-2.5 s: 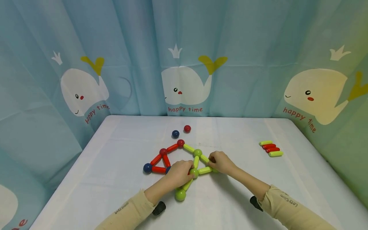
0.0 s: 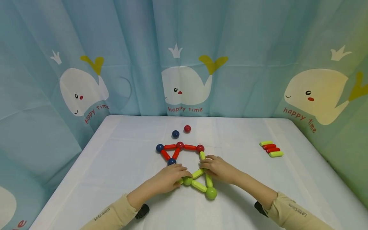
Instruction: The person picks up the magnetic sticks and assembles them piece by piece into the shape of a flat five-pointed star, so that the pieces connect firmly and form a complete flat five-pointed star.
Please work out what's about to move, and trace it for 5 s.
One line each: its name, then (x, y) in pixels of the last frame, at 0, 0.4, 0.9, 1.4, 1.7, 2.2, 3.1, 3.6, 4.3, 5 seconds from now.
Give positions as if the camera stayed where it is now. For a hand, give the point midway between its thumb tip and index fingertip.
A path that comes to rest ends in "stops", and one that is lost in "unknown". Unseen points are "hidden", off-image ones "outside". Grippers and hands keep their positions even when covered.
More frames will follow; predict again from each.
lime green magnetic stick: (276, 154) (276, 154) (276, 154) (276, 154) (276, 154) (276, 154) (276, 155) (276, 154) (267, 156) (228, 162)
left hand: (193, 182) (188, 178) (182, 175) (188, 174) (200, 174) (210, 173) stops
right hand: (211, 170) (210, 172) (209, 174) (210, 173) (217, 170) (237, 159) (281, 156) (283, 157) (272, 158) (231, 163)

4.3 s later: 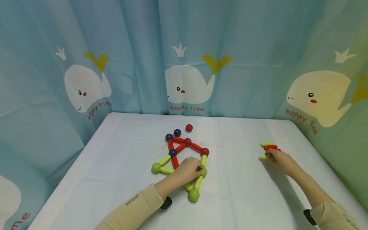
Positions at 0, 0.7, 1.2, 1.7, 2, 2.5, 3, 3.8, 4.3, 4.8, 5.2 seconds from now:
magnetic stick-and-ball star frame: (184, 162) (184, 162) (184, 162) (184, 162) (183, 163) (183, 163) (183, 163) (183, 164) (176, 165) (170, 166) (171, 165)
lime green magnetic stick: (268, 157) (229, 161) (215, 165) (212, 163) (211, 161) (211, 163) (211, 165) (214, 169) (207, 176) (199, 180) (200, 178)
left hand: (211, 171) (211, 171) (211, 171) (211, 171) (211, 172) (211, 172) (211, 172) (212, 175) (203, 181) (195, 184) (197, 181)
right hand: (273, 159) (232, 163) (218, 166) (215, 165) (214, 162) (212, 165) (213, 167) (239, 150) (273, 143) unknown

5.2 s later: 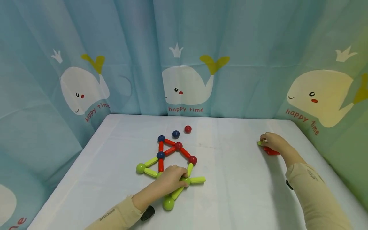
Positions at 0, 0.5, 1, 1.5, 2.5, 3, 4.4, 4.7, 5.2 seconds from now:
lime green magnetic stick: (198, 180) (200, 175) (201, 173) stops
lime green magnetic stick: (263, 143) (251, 139) (237, 142) (222, 146) (202, 156) (201, 160) stops
left hand: (195, 184) (197, 180) (200, 176) stops
right hand: (269, 144) (256, 141) (241, 144) (227, 147) (207, 156) (206, 158) (185, 134) (180, 135) (181, 138)

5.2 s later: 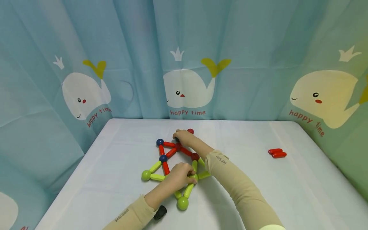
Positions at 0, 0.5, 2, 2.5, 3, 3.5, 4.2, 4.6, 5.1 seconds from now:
magnetic stick-and-ball star frame: (177, 167) (177, 167) (177, 168) (177, 168) (178, 167) (178, 168) (180, 170) (185, 167) (185, 168)
lime green magnetic stick: (204, 175) (204, 175) (204, 175) (204, 175) (204, 175) (204, 175) (205, 180) (203, 188) (199, 193)
lime green magnetic stick: (202, 162) (202, 162) (202, 162) (202, 162) (202, 162) (202, 162) (207, 169) (209, 177) (207, 183)
blue magnetic ball: (178, 139) (179, 137) (197, 149) (207, 159) (214, 169) (214, 169) (216, 175) (216, 188) (211, 197)
left hand: (202, 180) (203, 180) (203, 179) (203, 179) (203, 179) (203, 179) (203, 186) (200, 189) (195, 192)
right hand: (184, 141) (184, 140) (203, 149) (213, 159) (220, 170) (219, 171) (221, 178) (223, 190) (239, 178)

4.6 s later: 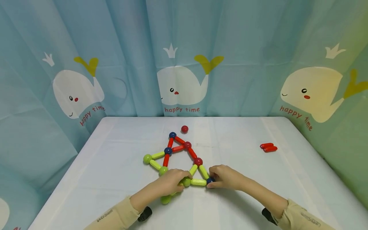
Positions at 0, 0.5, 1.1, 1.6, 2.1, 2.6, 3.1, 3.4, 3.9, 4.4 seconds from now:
lime green magnetic stick: (198, 183) (194, 188) (194, 189) (193, 190) (193, 190) (193, 190) (189, 193) stops
lime green magnetic stick: (204, 172) (202, 178) (202, 180) (202, 181) (202, 181) (202, 181) (199, 185) stops
blue magnetic ball: (210, 183) (206, 191) (206, 194) (206, 194) (206, 194) (205, 194) (201, 199) stops
red magnetic stick: (270, 149) (270, 149) (270, 149) (270, 149) (270, 150) (264, 149) (244, 144) (228, 148) (212, 161) (206, 154)
left hand: (195, 184) (190, 188) (191, 188) (198, 175) (207, 168) (207, 168) (206, 172) (205, 174) stops
right hand: (218, 184) (232, 172) (262, 151) (276, 150) (277, 152) (272, 152) (250, 147) (235, 150) (218, 161) (211, 155)

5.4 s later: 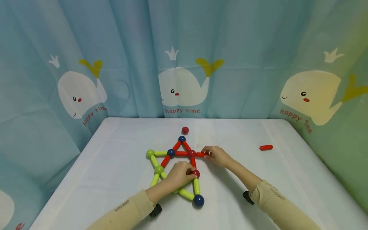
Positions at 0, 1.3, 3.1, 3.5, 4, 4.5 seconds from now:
red magnetic stick: (266, 148) (266, 148) (267, 152) (261, 152) (243, 153) (219, 162)
right hand: (212, 155) (265, 148) (275, 154) (267, 154) (248, 156) (224, 165)

